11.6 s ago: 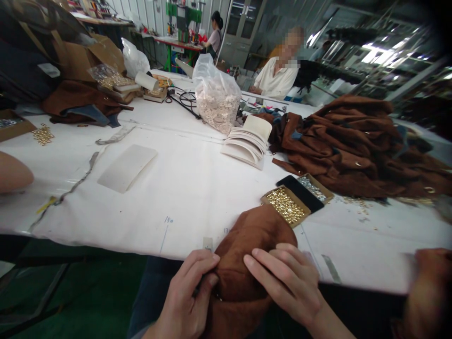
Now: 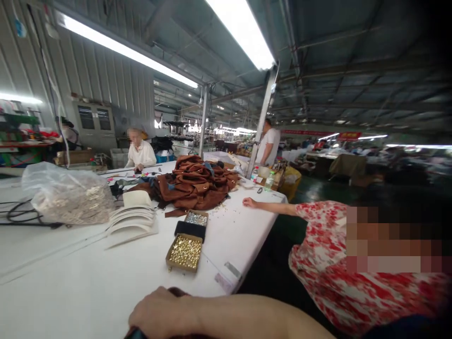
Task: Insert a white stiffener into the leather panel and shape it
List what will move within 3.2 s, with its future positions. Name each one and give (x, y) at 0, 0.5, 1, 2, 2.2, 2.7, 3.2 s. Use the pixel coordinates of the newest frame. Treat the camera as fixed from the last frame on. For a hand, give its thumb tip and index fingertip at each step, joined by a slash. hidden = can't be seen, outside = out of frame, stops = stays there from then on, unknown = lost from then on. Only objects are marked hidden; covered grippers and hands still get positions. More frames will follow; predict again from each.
brown suede leather bag panel: (177, 315) outside outside outside outside outside outside

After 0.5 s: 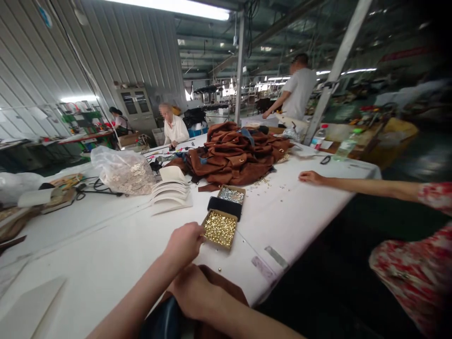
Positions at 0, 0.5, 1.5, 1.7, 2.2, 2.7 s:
brown suede leather bag panel: (205, 306) (203, 323) outside outside outside outside
small gold rivet: hidden hidden hidden (187, 336) outside outside
left hand: (200, 237)/(202, 237) (219, 231)/(214, 229) (166, 282)/(167, 269) outside/(187, 329) outside outside

